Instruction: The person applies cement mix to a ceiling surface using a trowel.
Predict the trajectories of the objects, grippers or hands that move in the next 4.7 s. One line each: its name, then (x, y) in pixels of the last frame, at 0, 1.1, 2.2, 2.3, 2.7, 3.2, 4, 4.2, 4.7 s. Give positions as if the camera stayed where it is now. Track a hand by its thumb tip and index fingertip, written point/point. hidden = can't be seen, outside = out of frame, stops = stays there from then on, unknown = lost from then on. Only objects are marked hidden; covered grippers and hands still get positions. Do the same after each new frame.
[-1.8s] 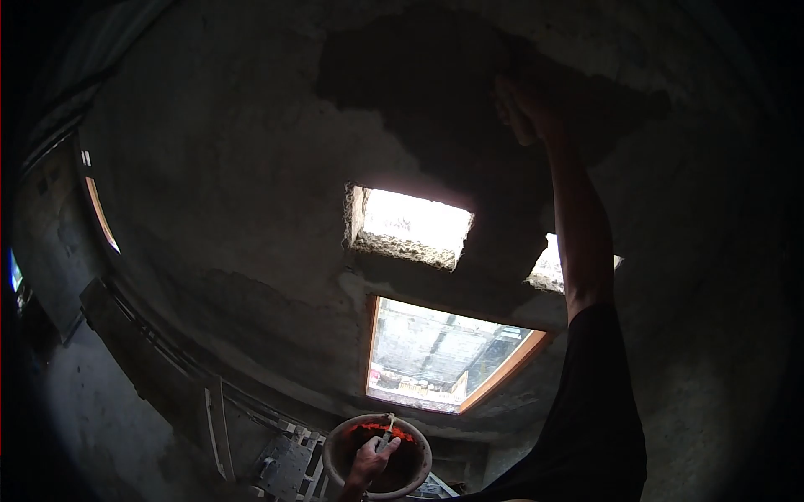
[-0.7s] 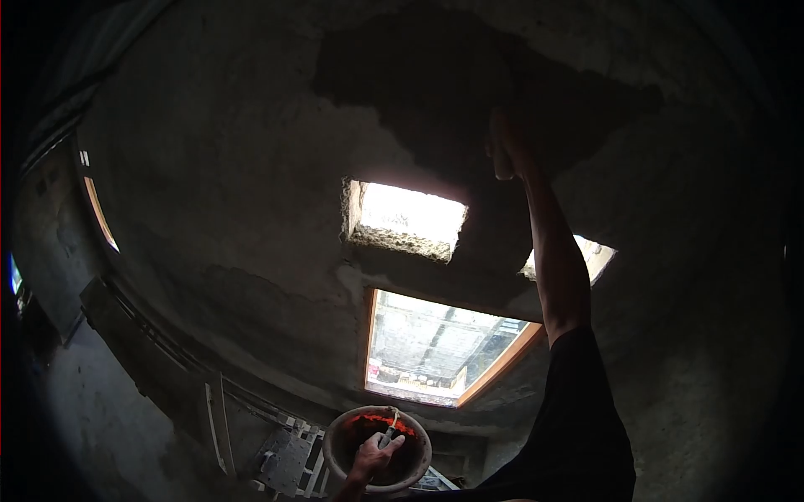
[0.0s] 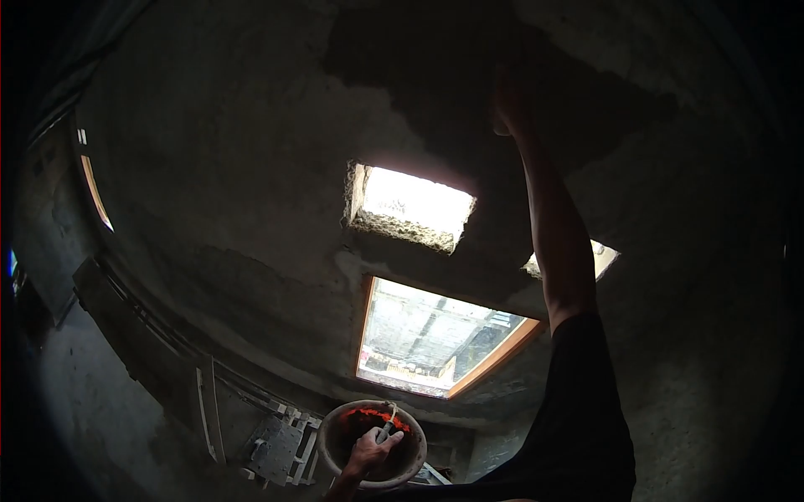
cement-crusted orange bucket: (372, 444) (379, 445) (379, 446) (378, 445) (374, 443) (395, 453) (470, 474) (457, 480) (455, 486)
pointed steel trowel: (502, 65) (504, 81) (482, 80) (469, 68) (470, 58) (505, 294) (456, 475) (459, 490) (459, 497)
left hand: (401, 434)/(387, 443) (410, 441)/(394, 450) (412, 441)/(397, 447) (411, 440)/(396, 447) (406, 438)/(391, 442) (422, 445)/(406, 449) (466, 463)/(458, 472) (430, 464)/(417, 465) (423, 468)/(416, 464)
right hand: (491, 69)/(489, 81) (497, 83)/(497, 89) (477, 83)/(481, 84) (467, 72)/(471, 72) (467, 63)/(471, 70) (509, 339)/(513, 328) (469, 495)/(477, 490) outside outside

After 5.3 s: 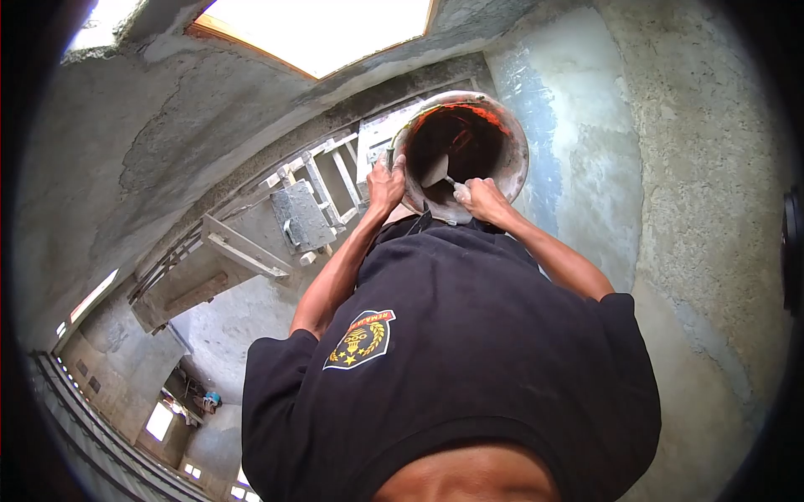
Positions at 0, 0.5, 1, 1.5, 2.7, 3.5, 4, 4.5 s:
cement-crusted orange bucket: (460, 157) (461, 157) (460, 155) (464, 151) (461, 150) (381, 154) (276, 179) (293, 185)
pointed steel trowel: (440, 173) (438, 157) (472, 150) (450, 159) (493, 165) outside hidden hidden
left hand: (404, 157)/(388, 153) (402, 159)/(388, 156) (403, 163)/(394, 162) (410, 157)/(397, 162) (400, 150)/(399, 168) (377, 122)/(383, 125) (278, 148)/(289, 149) (282, 156)/(293, 157)
right hand: (460, 193)/(470, 194) (444, 184)/(454, 196) (491, 187)/(501, 177) (481, 178)/(486, 163) (507, 198)/(513, 185) outside unknown

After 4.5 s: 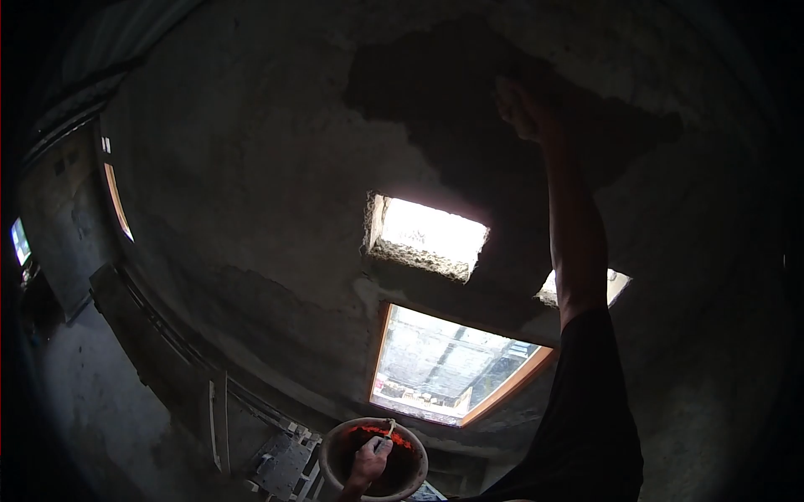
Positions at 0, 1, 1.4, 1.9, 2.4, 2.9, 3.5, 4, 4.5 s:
cement-crusted orange bucket: (374, 459) (378, 459) (379, 460) (377, 459) (378, 457) (378, 458) (388, 458) (395, 449) (383, 458)
pointed steel trowel: (502, 78) (500, 88) (501, 89) (490, 82) (486, 74) (497, 88) (493, 78) (457, 73) (499, 95)
left hand: (390, 442)/(387, 447) (399, 445)/(395, 450) (401, 446)/(397, 451) (400, 443)/(396, 449) (400, 443)/(396, 449) (402, 445)/(399, 451) (407, 440)/(402, 447) (414, 438)/(411, 444) (404, 442)/(400, 450)
right hand: (506, 77)/(496, 92) (497, 94)/(497, 121) (497, 94)/(496, 121) (490, 85)/(486, 110) (485, 73)/(480, 98) (497, 92)/(492, 117) (491, 85)/(478, 105) (452, 77)/(448, 94) (502, 100)/(487, 118)

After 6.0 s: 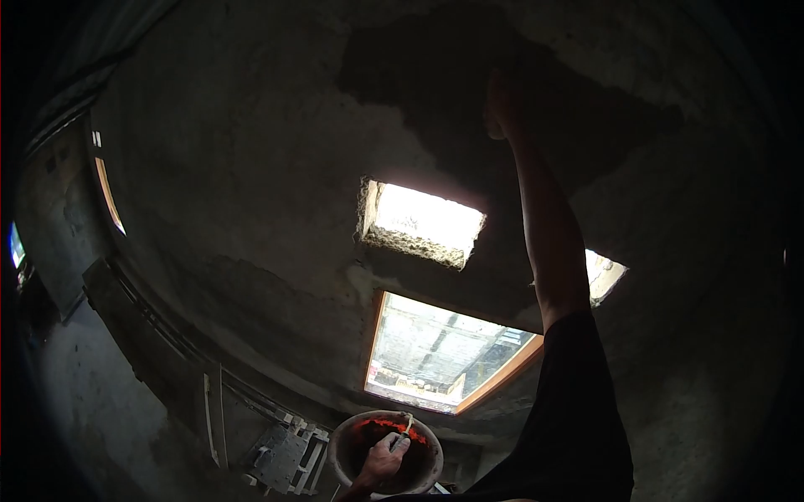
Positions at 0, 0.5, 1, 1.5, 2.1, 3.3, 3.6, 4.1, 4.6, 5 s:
cement-crusted orange bucket: (386, 453) (381, 456) (383, 457) (383, 455) (378, 455) (382, 455) (393, 460) (436, 478) (463, 485) (461, 483)
pointed steel trowel: (494, 68) (493, 110) (519, 96) (456, 79) (534, 89) (557, 125) (535, 282) (493, 467) (465, 491) (460, 492)
left hand: (408, 441)/(404, 446) (406, 443)/(401, 447) (406, 443)/(400, 449) (403, 443)/(399, 449) (400, 442)/(396, 448) (406, 444)/(399, 450) (418, 450)/(409, 454) (461, 463)/(453, 463) (487, 470)/(477, 471) (479, 471)/(470, 471)
right hand: (495, 73)/(491, 98) (492, 119)/(481, 139) (516, 102)/(503, 120) (455, 80)/(455, 90) (528, 91)/(520, 107) (555, 133)/(545, 153) (528, 324)/(525, 334) outside/(503, 496) outside/(481, 496) outside/(475, 499)

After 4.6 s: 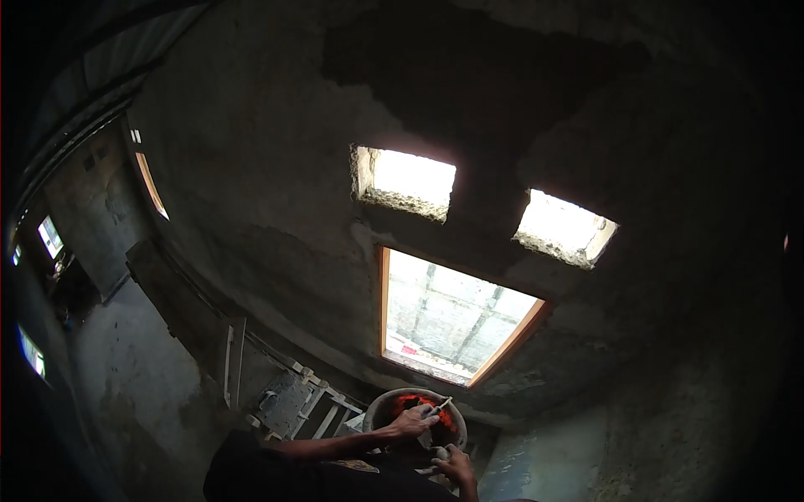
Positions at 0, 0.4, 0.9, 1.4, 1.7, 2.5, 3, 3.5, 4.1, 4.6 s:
cement-crusted orange bucket: (415, 427) (413, 425) (411, 430) (415, 435) (416, 437) (418, 437) (419, 438) (419, 440) (413, 426) (340, 351)
pointed steel trowel: (428, 443) (424, 444) (424, 440) (423, 440) (422, 442) (414, 445) (409, 447) (421, 459) (440, 400) (444, 158)
left hand: (439, 416)/(433, 417) (432, 415)/(426, 415) (410, 405)/(409, 400) (384, 411)/(369, 410) (384, 412)/(380, 411) (389, 416)/(385, 410) (390, 416)/(380, 412) (385, 410)/(375, 417) (393, 398)/(388, 393) (374, 345)/(371, 353)
right hand: (432, 462)/(445, 453) (430, 462)/(440, 457) (429, 463)/(445, 454) (429, 462)/(438, 463) (432, 464)/(444, 458) (436, 459)/(440, 447) (432, 465)/(432, 456) (444, 483)/(448, 474) (440, 432)/(457, 424) (434, 191)/(432, 178)

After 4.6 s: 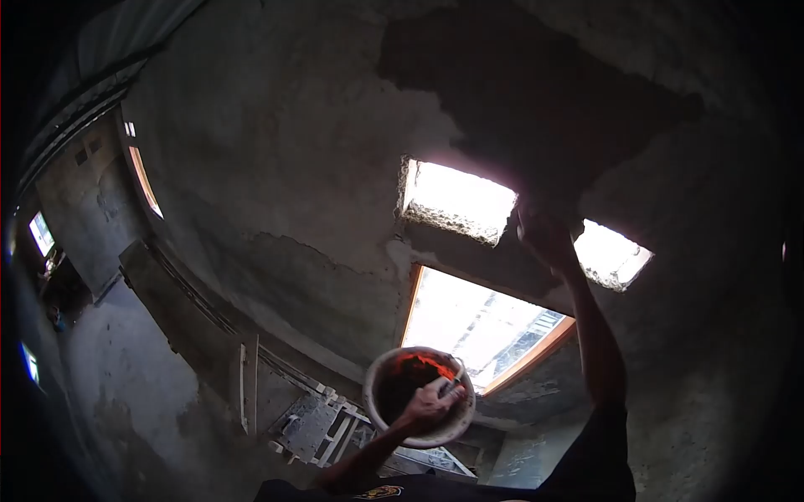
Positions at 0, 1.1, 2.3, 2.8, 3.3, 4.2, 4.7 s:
cement-crusted orange bucket: (420, 397) (400, 369) (391, 380) (395, 381) (394, 391) (377, 384) (398, 388)
pointed steel trowel: (538, 195) (444, 52) (425, 47) (452, 42) (449, 74) (426, 56) (480, 76)
left hand: (461, 389)/(452, 395) (419, 347)/(410, 353) (416, 358)/(408, 366) (428, 360)/(417, 365) (430, 369)/(423, 373) (414, 366)/(405, 371) (436, 370)/(428, 376)
right hand: (524, 228)/(524, 215) (446, 53)/(444, 66) (429, 53)/(439, 75) (443, 45)/(445, 60) (452, 87)/(459, 85) (427, 65)/(438, 57) (484, 88)/(488, 108)

